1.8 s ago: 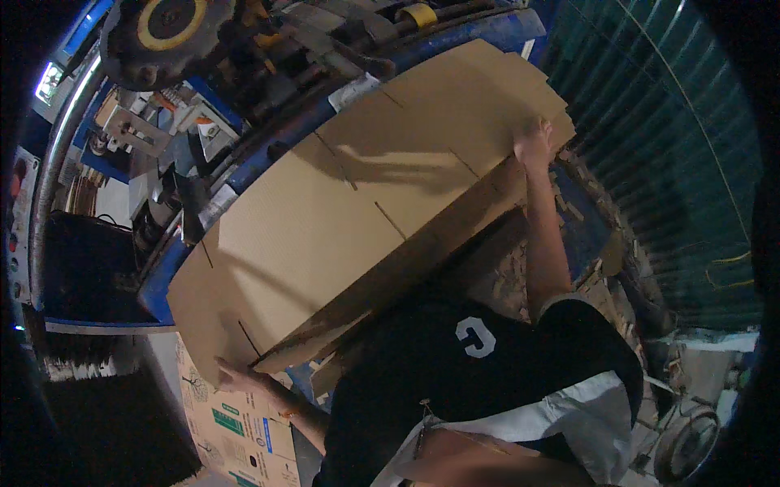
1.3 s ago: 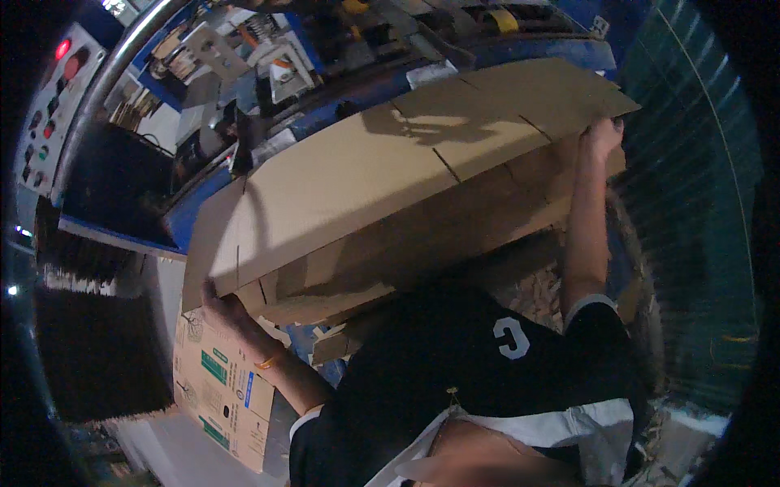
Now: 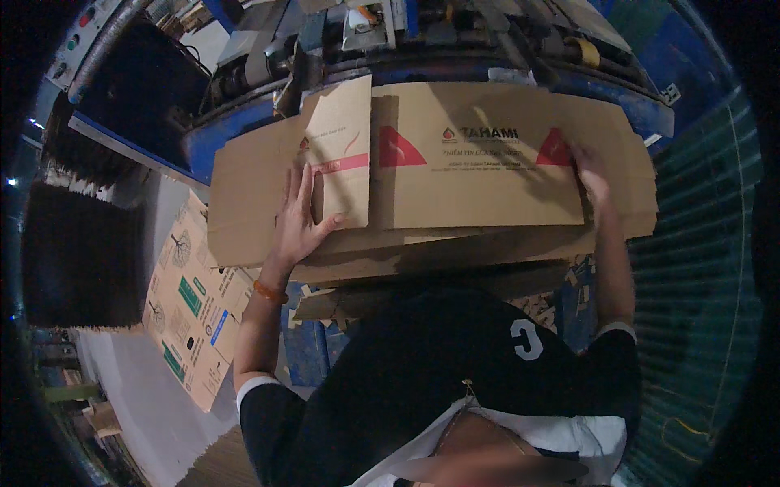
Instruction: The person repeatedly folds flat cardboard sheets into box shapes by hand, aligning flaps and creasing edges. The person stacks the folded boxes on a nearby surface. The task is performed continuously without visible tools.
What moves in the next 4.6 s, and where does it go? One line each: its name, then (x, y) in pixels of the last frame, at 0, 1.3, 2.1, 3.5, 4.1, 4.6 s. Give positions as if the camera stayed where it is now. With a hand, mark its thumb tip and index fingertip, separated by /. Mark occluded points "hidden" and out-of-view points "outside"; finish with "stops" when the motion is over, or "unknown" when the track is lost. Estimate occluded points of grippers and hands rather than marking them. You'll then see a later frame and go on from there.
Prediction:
brown printed cardboard box blank: (441, 156) (416, 48) hidden hidden hidden hidden
brown printed cardboard box blank: (250, 201) (250, 201) (426, 148) (442, 164) (440, 161) (448, 163)
left hand: (345, 219)/(309, 166) (307, 98)/(269, 69) (217, 236)/(202, 237) (342, 206)/(341, 184) (312, 146)/(312, 148) (355, 197)/(329, 149)
right hand: (570, 144)/(567, 146) (512, 102)/(522, 78) (665, 185)/(668, 177) (387, 136)/(391, 146) (379, 142)/(387, 150) (529, 237)/(543, 184)

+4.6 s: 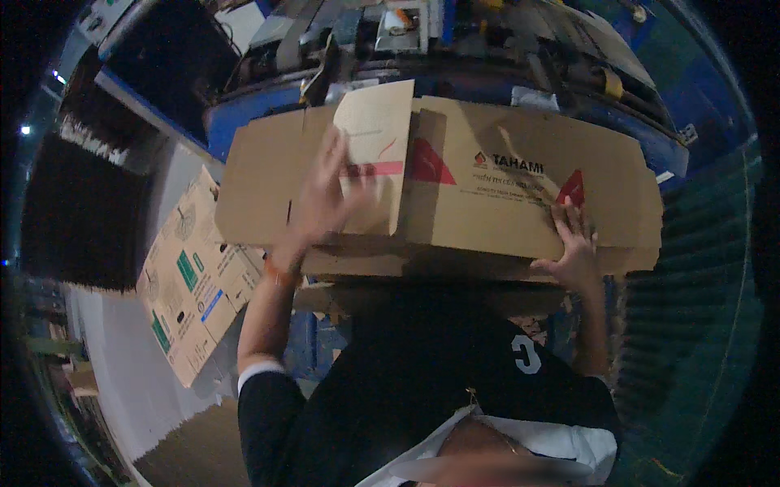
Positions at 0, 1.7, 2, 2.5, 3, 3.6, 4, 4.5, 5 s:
brown printed cardboard box blank: (262, 177) (262, 177) (262, 177) (480, 174) (449, 186) (456, 183) (449, 149) (446, 83) hidden
left hand: (368, 193)/(350, 142) (239, 187)/(224, 163) (250, 218)/(224, 223) (249, 196)/(258, 185) (240, 206)/(234, 191) (342, 233)/(361, 204) (342, 201)/(366, 169) (344, 124)/(359, 98) (248, 219)/(227, 200)
right hand: (532, 255)/(553, 206) (602, 179)/(627, 183) (615, 217)/(633, 226) (661, 218)/(671, 219) (636, 236)/(680, 239) (475, 257)/(470, 238) (465, 208)/(468, 181) (464, 143)/(469, 125) (594, 188)/(618, 191)

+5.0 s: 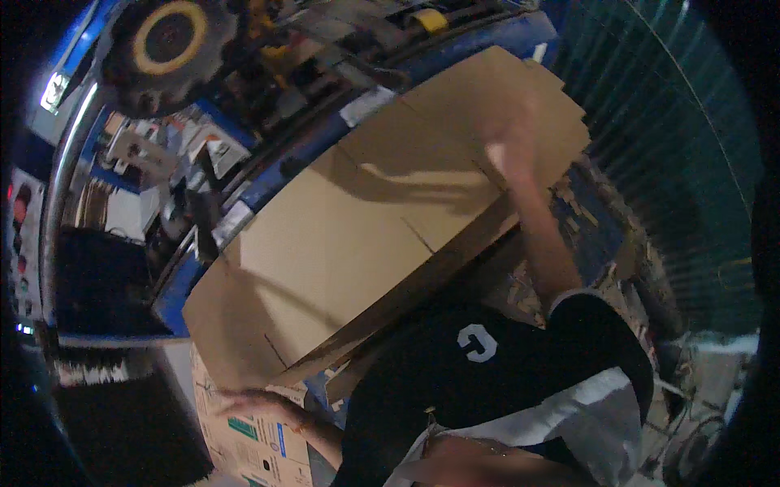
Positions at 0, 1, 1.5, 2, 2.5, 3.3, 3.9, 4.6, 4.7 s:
brown printed cardboard box blank: (372, 207) (356, 235) (370, 242) (352, 230) (348, 229) (353, 228) (323, 187) hidden hidden
brown printed cardboard box blank: hidden hidden (216, 352) (216, 352) (216, 352) (216, 352) (216, 352) (337, 237) (340, 238)
left hand: (242, 369)/(217, 366) (224, 370)/(213, 362) (334, 344)/(333, 308) (330, 329)/(317, 298) (245, 288)/(251, 291) (265, 293)/(247, 282) (265, 286)/(261, 258) (236, 369)/(237, 384) (242, 362)/(244, 386)
right hand: (475, 129)/(500, 109) (566, 76)/(576, 62) (464, 280)/(445, 282) (401, 262)/(392, 242) (290, 248)/(296, 254) (447, 251)/(431, 198) (422, 193)/(397, 149) (532, 128)/(551, 115) (533, 124)/(544, 114)

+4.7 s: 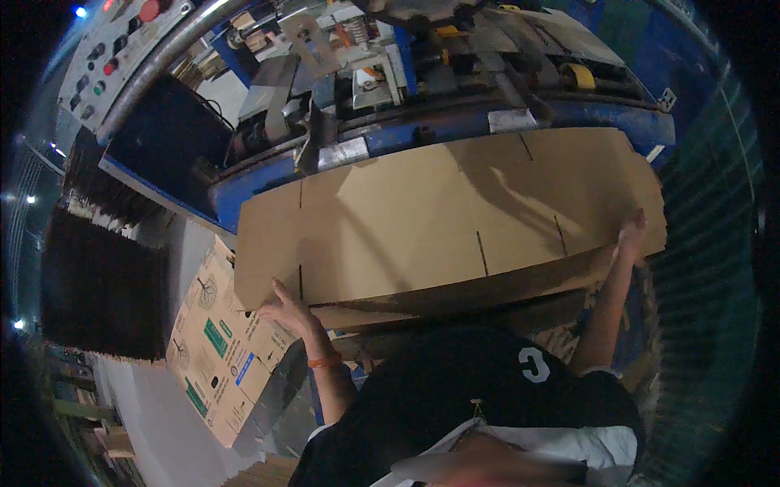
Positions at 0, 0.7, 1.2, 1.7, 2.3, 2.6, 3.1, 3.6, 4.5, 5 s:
brown printed cardboard box blank: (445, 217) (438, 196) (451, 242) (468, 241) (452, 229) (451, 230) (451, 230) (427, 161) hidden hidden
brown printed cardboard box blank: hidden (274, 246) (274, 246) (274, 246) (274, 246) (274, 246) (274, 246) (274, 246) (467, 228) (469, 238)
left hand: (274, 279)/(258, 302) (236, 254)/(233, 248) (316, 306)/(299, 283) (376, 309)/(392, 281) (330, 225)/(330, 225) (332, 219)/(335, 221) (355, 249)/(339, 220) (351, 220)/(360, 188) (251, 267)/(236, 275) (272, 289)/(263, 278)
right hand: (626, 211)/(638, 208) (656, 178)/(674, 169) (514, 315)/(502, 301) (490, 311)/(479, 293) (400, 209)/(404, 218) (396, 213)/(404, 221) (536, 291)/(550, 241) (527, 203)/(529, 166) (633, 211)/(644, 212) (654, 215)/(677, 199)

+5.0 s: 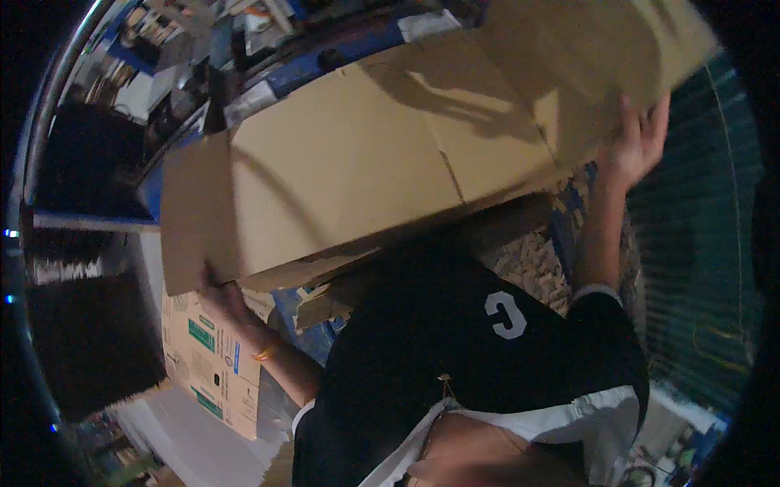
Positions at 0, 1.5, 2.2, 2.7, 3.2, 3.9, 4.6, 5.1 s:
brown printed cardboard box blank: (396, 152) outside hidden hidden hidden hidden hidden hidden
brown printed cardboard box blank: hidden (374, 141) (359, 125) (360, 118) (354, 173) (374, 145) (340, 59) hidden
brown printed cardboard box blank: hidden hidden (379, 202) (379, 202) (379, 202) (379, 202) (379, 202) (414, 125)
left hand: (216, 269)/(206, 261) (200, 205)/(172, 225) (165, 262)/(163, 260) (173, 250)/(165, 240) (231, 277)/(210, 267) (270, 241)/(277, 196) (248, 141)/(238, 102) (240, 252)/(211, 262)
right hand: (616, 101)/(639, 86) (443, 65)/(455, 38) (603, 87)/(616, 83) (594, 83)/(634, 86) (518, 181)/(518, 153) (455, 188)/(437, 162) (410, 87)/(386, 75) (574, 83)/(600, 89)

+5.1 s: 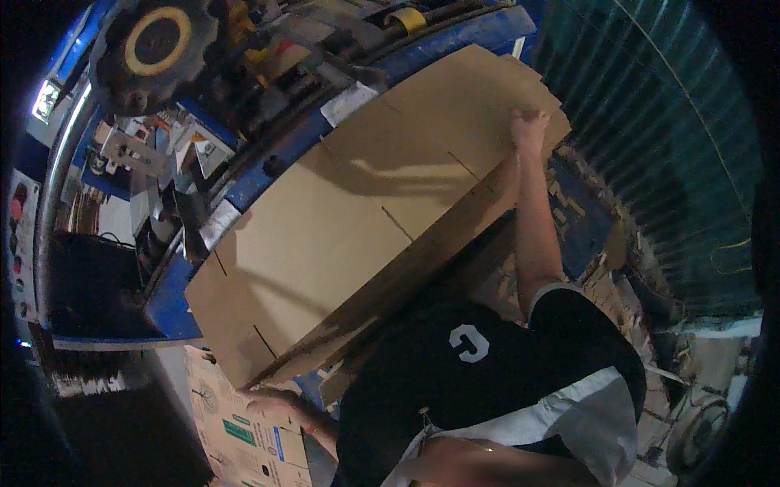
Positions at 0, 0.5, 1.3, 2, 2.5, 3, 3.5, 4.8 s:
brown printed cardboard box blank: (360, 207) (341, 207) (349, 244) (252, 116) hidden hidden hidden hidden
brown printed cardboard box blank: hidden (386, 262) (386, 262) (386, 262) (338, 214) (337, 241) (364, 239) hidden
brown printed cardboard box blank: hidden hidden hidden hidden (380, 286) (380, 286) (380, 286) (335, 216)
left hand: (250, 354)/(226, 366) (210, 359)/(209, 349) (310, 338)/(308, 305) (216, 308)/(181, 333) (222, 352)/(206, 379) (236, 370)/(216, 361) (326, 343)/(326, 313) (211, 359)/(199, 386)
right hand: (499, 99)/(526, 92) (533, 82)/(547, 73) (430, 269)/(406, 264) (361, 145)/(359, 126) (528, 110)/(538, 105) (518, 138)/(531, 108) (445, 274)/(426, 272) (521, 112)/(536, 107)

